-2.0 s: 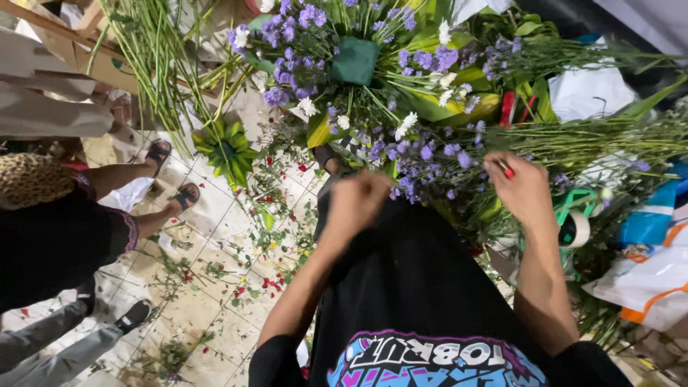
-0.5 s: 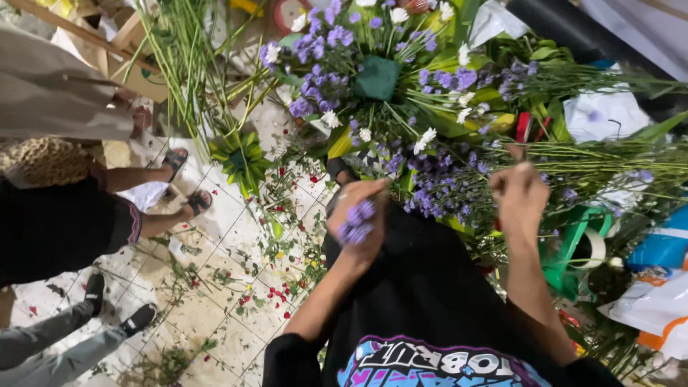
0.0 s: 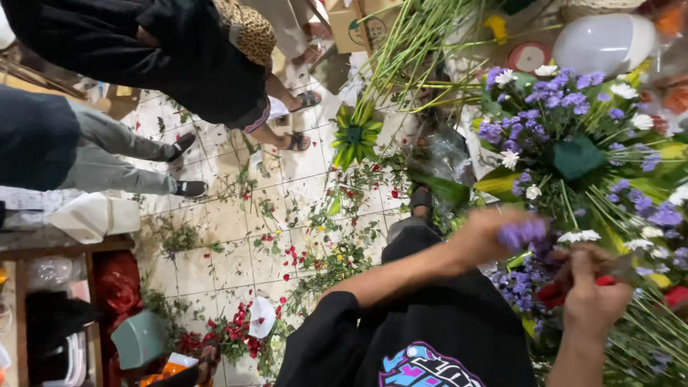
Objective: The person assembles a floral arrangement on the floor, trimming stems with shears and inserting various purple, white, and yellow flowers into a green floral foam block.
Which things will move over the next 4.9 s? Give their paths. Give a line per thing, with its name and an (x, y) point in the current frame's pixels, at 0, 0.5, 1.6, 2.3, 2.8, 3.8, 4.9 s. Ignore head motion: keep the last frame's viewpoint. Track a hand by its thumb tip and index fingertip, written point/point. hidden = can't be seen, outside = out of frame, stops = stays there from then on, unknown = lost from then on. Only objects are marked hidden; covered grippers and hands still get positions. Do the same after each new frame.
red-handled shears: (586, 282) (637, 338) (654, 354) outside (562, 349) (573, 352) (627, 354)
purple flower sprig: (521, 232) (517, 162) (536, 166) (536, 166) (536, 166) hidden hidden
purple flower sprig: hidden hidden hidden (673, 358) (565, 304) (537, 187) (554, 178)
left hand: (531, 237)/(540, 223) (524, 165)/(538, 162) (507, 235)/(517, 232) (567, 322)/(578, 316) (595, 321)/(588, 320) (545, 172)/(554, 178) (574, 340)/(589, 341)
right hand: (585, 249)/(583, 250) (650, 310)/(650, 301) (631, 327)/(640, 341) outside (610, 343)/(579, 322) (602, 348)/(568, 345) (606, 335)/(616, 337)

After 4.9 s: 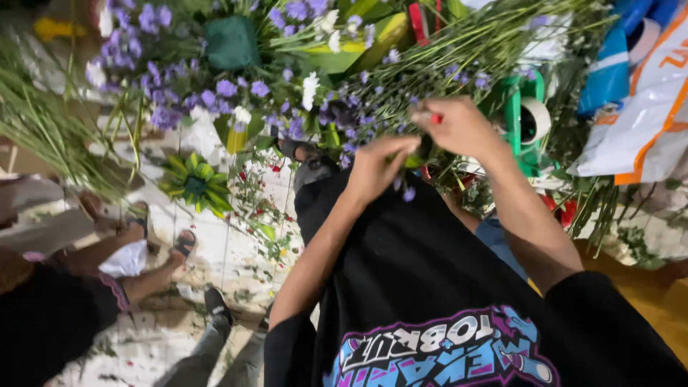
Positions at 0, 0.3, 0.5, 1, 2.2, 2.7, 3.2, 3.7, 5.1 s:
red-handled shears: (432, 117) (429, 62) (441, 87) outside (485, 126) (540, 70) (429, 164) (481, 145) (523, 60)
purple flower sprig: hidden hidden hidden hidden (378, 140) (373, 130) (171, 118) (237, 36) hidden
left hand: (409, 150)/(414, 138) (411, 184)/(411, 170) (384, 179)/(386, 170) (363, 158)/(367, 154) (437, 116)/(433, 105) (422, 115)/(418, 108) (254, 74)/(265, 90) (267, 60)/(271, 62) (415, 75)/(419, 37)
right hand: (412, 124)/(416, 117) (423, 72)/(417, 46) (448, 84)/(424, 86) outside (486, 97)/(465, 101) (512, 62)/(496, 73) (402, 165)/(408, 177) (453, 130)/(453, 149) (500, 46)/(491, 31)

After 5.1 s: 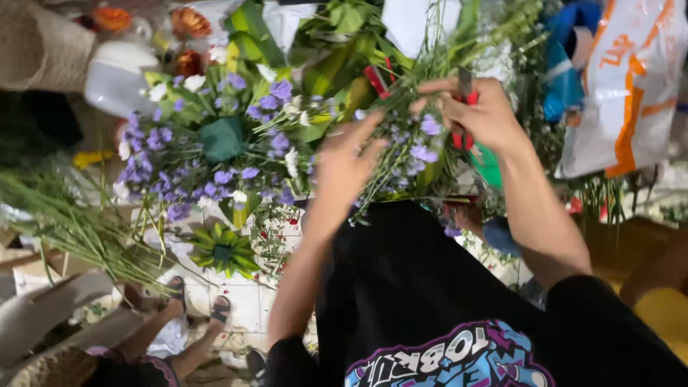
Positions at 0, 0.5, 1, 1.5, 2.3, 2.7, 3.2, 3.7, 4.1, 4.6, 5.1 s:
red-handled shears: (464, 108) (467, 127) (456, 123) (461, 134) (478, 124) (437, 120) (450, 104) (467, 116) (451, 138) (441, 137) (407, 181)
purple flower sprig: (424, 138) (394, 141) (429, 178) (254, 79) (234, 88) stops
purple flower sprig: hidden hidden hidden hidden hidden hidden (378, 129) (402, 151) (377, 169) (388, 193) (346, 179)
left hand: (375, 139)/(370, 110) (440, 124)/(451, 107) (427, 120)/(435, 102) (246, 125)/(251, 134) (247, 139)/(247, 137) (245, 141)/(245, 140) (384, 164)/(374, 154) (413, 157)/(406, 157) (400, 154)/(392, 136) (393, 177)/(393, 155) (371, 170)/(367, 189)
right hand: (441, 101)/(429, 91) (437, 119)/(431, 93) (459, 85)/(448, 93) (458, 93)/(433, 104) (476, 86)/(460, 121) (427, 127)/(416, 110) (430, 103)/(420, 92) (446, 116)/(438, 104) (428, 128)/(422, 118) (445, 120)/(451, 146) (381, 177)/(377, 174)

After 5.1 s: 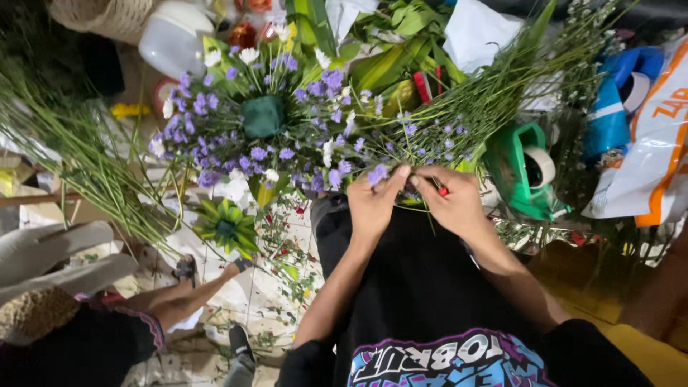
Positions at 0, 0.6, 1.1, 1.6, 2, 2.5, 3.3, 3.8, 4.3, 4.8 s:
red-handled shears: (439, 187) (418, 210) (411, 214) (421, 210) (519, 115) (492, 173) (527, 198) (506, 205) (481, 205) (455, 198)
purple flower sprig: (378, 174) (242, 115) (298, 48) (295, 58) (293, 62) (296, 61) (296, 61) (296, 61) hidden hidden
purple flower sprig: hidden hidden hidden hidden hidden hidden (442, 118) (497, 88) (432, 102) (377, 118)
left hand: (406, 170)/(398, 188) (296, 140)/(296, 152) (287, 98)/(285, 98) (286, 97)/(284, 95) (286, 101)/(281, 91) (445, 143)/(460, 114) (493, 159)/(501, 154) (464, 154)/(452, 140) (472, 132)/(470, 128) (415, 146)/(417, 151)
right hand: (413, 178)/(411, 174) (389, 203)/(385, 214) (389, 200)/(380, 201) (404, 191)/(396, 192) (502, 107)/(501, 118) (486, 133)/(484, 136) (507, 187)/(517, 181) (487, 186)/(487, 185) (520, 163)/(489, 173) (472, 152)/(439, 157)

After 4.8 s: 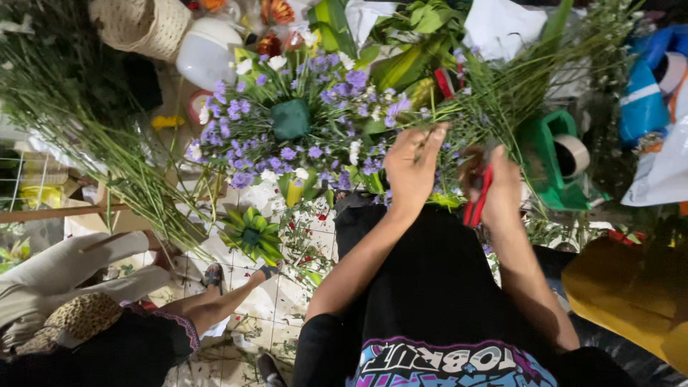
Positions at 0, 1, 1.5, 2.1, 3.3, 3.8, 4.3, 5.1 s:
red-handled shears: (480, 188) (360, 151) (394, 152) (442, 161) (469, 155) (544, 145) (516, 164) (495, 170)
purple flower sprig: (399, 110) (294, 125) (255, 57) (272, 75) (273, 72) (273, 72) (273, 72) hidden
purple flower sprig: hidden hidden hidden hidden hidden (466, 207) (446, 214) (371, 224)
left hand: (438, 135)/(439, 140) (335, 121)/(327, 119) (272, 75)/(267, 84) (286, 103)/(278, 105) (342, 234)/(341, 233) (378, 219)/(375, 213) (462, 220)/(468, 187) (365, 208)/(363, 206)
right hand: (496, 141)/(461, 148) (369, 150)/(352, 150) (397, 156)/(380, 167) (447, 157)/(430, 170) (467, 161)/(462, 148) (517, 149)/(516, 141) (489, 161)/(486, 148) (500, 166)/(483, 186)

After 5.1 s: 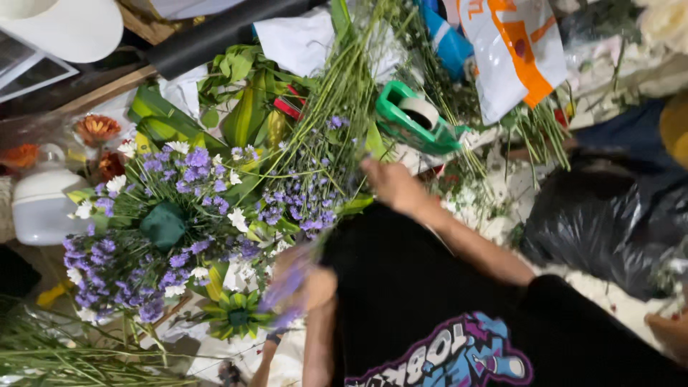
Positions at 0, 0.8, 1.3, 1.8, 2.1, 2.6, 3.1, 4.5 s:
red-handled shears: (368, 167) (342, 245) (330, 267) (258, 283) (239, 281) (179, 263) (241, 181) (375, 114)
purple flower sprig: (286, 286) (211, 246) (206, 254) (77, 242) (90, 203) (78, 248) (63, 254) (107, 240)
left hand: (271, 276)/(270, 273) (252, 238)/(267, 247) (238, 270)/(241, 276) (99, 243)/(99, 246) (109, 213)/(114, 222) (107, 240)/(116, 239) (73, 255)/(92, 258) (143, 225)/(131, 218)
right hand: (368, 163)/(368, 184) (331, 260)/(323, 249) (312, 271)/(306, 273) (240, 291)/(234, 295) (219, 292)/(215, 295) (174, 253)/(169, 263) (241, 192)/(242, 176) (377, 110)/(367, 108)

